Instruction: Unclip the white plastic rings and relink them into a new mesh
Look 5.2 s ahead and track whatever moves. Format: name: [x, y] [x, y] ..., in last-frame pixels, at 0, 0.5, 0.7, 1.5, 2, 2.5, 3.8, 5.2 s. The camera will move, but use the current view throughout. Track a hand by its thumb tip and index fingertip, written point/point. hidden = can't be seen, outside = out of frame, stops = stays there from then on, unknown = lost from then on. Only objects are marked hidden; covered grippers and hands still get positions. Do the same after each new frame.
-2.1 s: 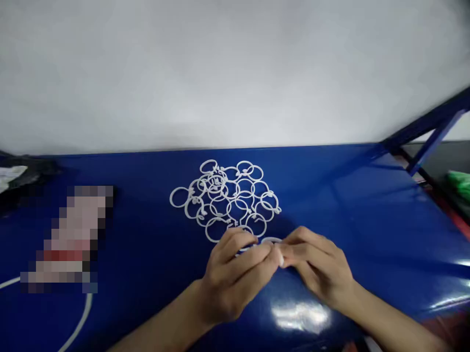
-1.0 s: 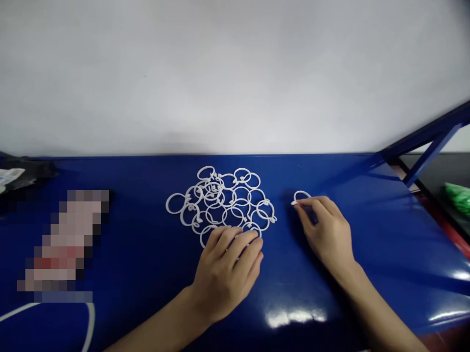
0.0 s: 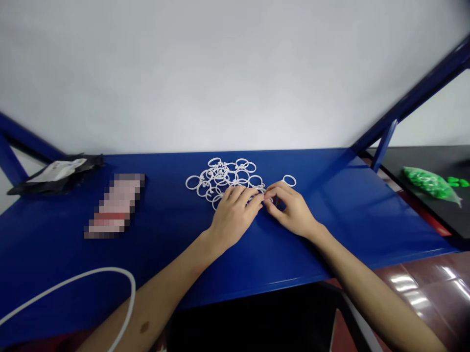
white plastic ring: [259, 195] [259, 200] [263, 203] [262, 214] [283, 175] [281, 179] stops
white plastic ring: hidden hidden hidden [257, 195] [257, 195] [257, 195] [255, 205] [274, 181]
left hand: [261, 202]/[263, 197] [256, 197]/[258, 198] [257, 200]/[259, 201] [255, 211]/[258, 220] [254, 208]/[253, 199] [254, 219]/[248, 207] [255, 203]/[257, 209] [255, 206]/[258, 209]
right hand: [267, 201]/[265, 201] [262, 198]/[260, 199] [264, 203]/[262, 205] [261, 219]/[264, 221] [281, 179]/[279, 178] [266, 195]/[264, 193] [262, 207]/[263, 212] [261, 210]/[256, 205]

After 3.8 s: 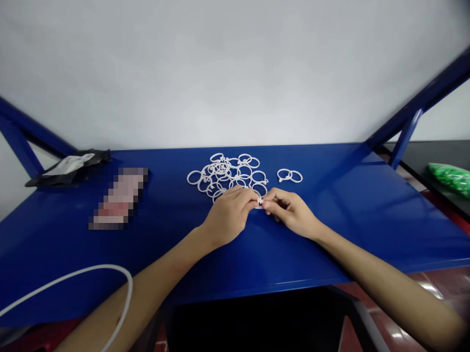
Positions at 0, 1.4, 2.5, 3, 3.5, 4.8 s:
white plastic ring: [256, 200] [278, 177] stops
white plastic ring: [259, 191] [260, 197] [260, 201] [301, 177] [302, 177] [277, 184]
white plastic ring: hidden hidden [259, 191] [259, 191] [255, 197] [253, 202]
left hand: [256, 199]/[258, 205] [257, 202]/[259, 205] [257, 201]/[262, 200] [259, 211]/[262, 196] [257, 207]/[259, 203] [254, 206]/[254, 207]
right hand: [263, 203]/[264, 208] [263, 206]/[257, 200] [263, 205]/[263, 209] [304, 179]/[301, 181] [305, 180]/[305, 182] [285, 187]/[277, 187]

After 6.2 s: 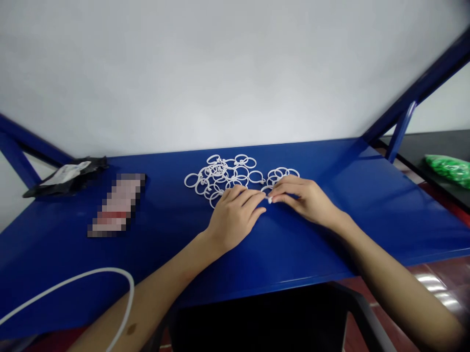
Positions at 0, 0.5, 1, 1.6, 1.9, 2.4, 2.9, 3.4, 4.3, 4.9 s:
white plastic ring: [265, 195] [277, 191] stops
white plastic ring: [256, 177] [256, 177] [264, 184] [265, 205] [266, 210] [285, 189] [281, 201] stops
white plastic ring: hidden hidden hidden hidden hidden hidden hidden [235, 193] [263, 205] [301, 192]
left hand: [263, 205]/[264, 197] [257, 183]/[257, 181] [261, 190]/[263, 195] [259, 201]/[262, 208] [262, 210]/[261, 218] [229, 191]/[237, 190] [238, 197]/[236, 195] [240, 190]/[243, 192] [260, 205]/[265, 206] [241, 223]/[235, 216]
right hand: [275, 199]/[271, 201] [286, 192]/[282, 199] [282, 192]/[274, 184] [268, 205]/[268, 208] [270, 211]/[266, 219] [297, 191]/[288, 196] [293, 200]/[283, 205] [291, 195]/[279, 192] [271, 207]/[266, 211] [299, 194]/[294, 195]

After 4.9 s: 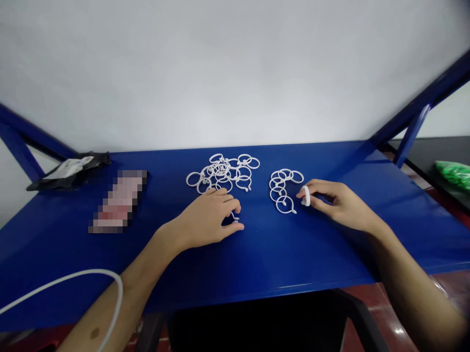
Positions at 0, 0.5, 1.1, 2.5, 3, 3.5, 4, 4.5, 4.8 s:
white plastic ring: [306, 196] [304, 207] [296, 212] hidden [296, 212] stops
white plastic ring: [228, 217] [226, 220] [239, 216] [256, 213] [292, 191] [317, 210] [310, 218] [313, 221] [313, 221]
left hand: [243, 225]/[237, 217] [231, 211]/[237, 213] [237, 205]/[236, 211] [254, 205]/[257, 210] [242, 194]/[247, 184] [244, 194]/[244, 197] [235, 185]/[238, 188] [235, 182]/[237, 184] [233, 182]/[236, 182]
right hand: [304, 198]/[298, 199] [300, 201]/[302, 203] [298, 201]/[298, 200] [262, 211]/[260, 216] [287, 186]/[282, 180] [324, 204]/[321, 203] [318, 212]/[312, 209] [311, 192]/[309, 191] [258, 201]/[256, 195]

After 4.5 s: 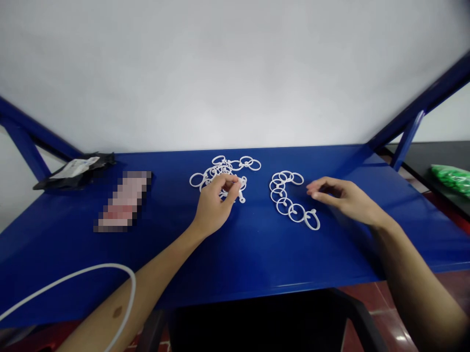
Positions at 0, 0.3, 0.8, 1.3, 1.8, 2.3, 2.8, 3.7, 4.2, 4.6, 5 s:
white plastic ring: [239, 186] [240, 185] [242, 187] [242, 191] [245, 189] [255, 204] [254, 197] [303, 191] [322, 210] [320, 213] [320, 214]
white plastic ring: hidden hidden hidden [240, 201] [241, 200] [242, 199] [238, 199] [238, 199] [241, 195] [241, 194] [241, 187]
left hand: [238, 183]/[240, 185] [236, 183]/[239, 184] [237, 185]/[239, 186] [238, 187]/[243, 188] [241, 198]/[239, 191] [235, 189]/[234, 190] [242, 195]/[250, 191] [245, 204]/[243, 199] [242, 200]/[240, 202] [242, 199]/[242, 202] [240, 193]/[243, 196]
right hand: [311, 194]/[308, 192] [260, 201]/[258, 195] [247, 194]/[249, 200] [249, 190]/[249, 191] [249, 187]/[251, 189] [252, 195]/[252, 200] [260, 195]/[260, 199] [302, 182]/[302, 185] [320, 204]/[325, 210] [322, 201]/[329, 211] [307, 188]/[310, 191]

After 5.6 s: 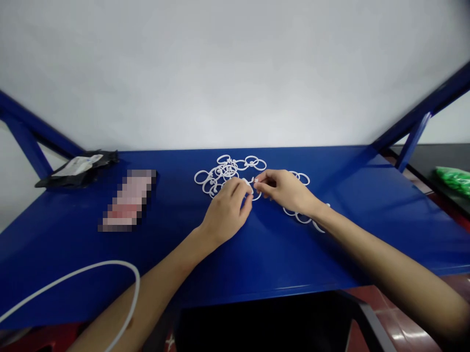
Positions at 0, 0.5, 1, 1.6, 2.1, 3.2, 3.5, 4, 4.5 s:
white plastic ring: [253, 191] [262, 202] [269, 205] [263, 200] [260, 203] [332, 202] [329, 203] [331, 203] [333, 203]
white plastic ring: hidden [251, 203] [253, 200] [249, 198] [249, 198] [249, 198] [253, 196] [261, 195] [261, 200]
left hand: [247, 193]/[253, 194] [238, 201]/[249, 201] [239, 198]/[248, 202] [256, 196]/[258, 197] [254, 197]/[255, 207] [242, 203]/[244, 198] [246, 199]/[247, 202] [250, 197]/[254, 199] [249, 193]/[254, 184]
right hand: [255, 185]/[255, 187] [257, 193]/[254, 197] [265, 200]/[264, 205] [265, 196]/[267, 198] [262, 202]/[263, 207] [329, 193]/[328, 197] [327, 195]/[326, 197] [305, 191]/[298, 184] [263, 194]/[262, 197]

